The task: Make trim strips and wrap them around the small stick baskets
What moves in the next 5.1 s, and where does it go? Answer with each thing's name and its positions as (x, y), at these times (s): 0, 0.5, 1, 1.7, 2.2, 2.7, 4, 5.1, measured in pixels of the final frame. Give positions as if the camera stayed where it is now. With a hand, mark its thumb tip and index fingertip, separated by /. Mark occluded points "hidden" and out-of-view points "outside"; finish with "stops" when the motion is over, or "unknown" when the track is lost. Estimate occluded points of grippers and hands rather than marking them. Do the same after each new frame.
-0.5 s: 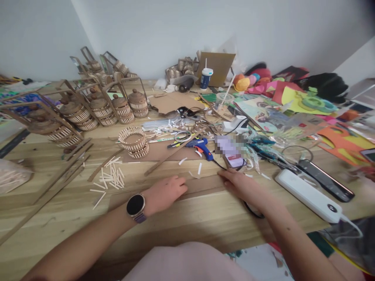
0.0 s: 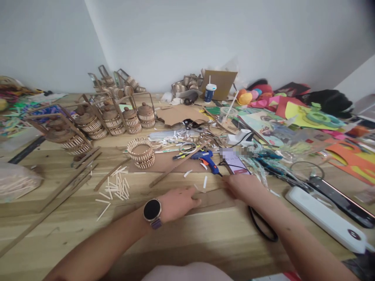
black and silver pen: hidden hidden hidden (242, 186) (254, 200) (237, 196) (236, 196) (243, 196)
left hand: (194, 205)/(197, 204) (192, 205)/(198, 204) (191, 205)/(196, 205) (189, 205)/(198, 204) (185, 206)/(199, 204) (187, 203)/(198, 204) (187, 204)/(197, 205) (192, 199)/(195, 206)
right hand: (229, 184)/(228, 187) (201, 154)/(201, 153) unknown

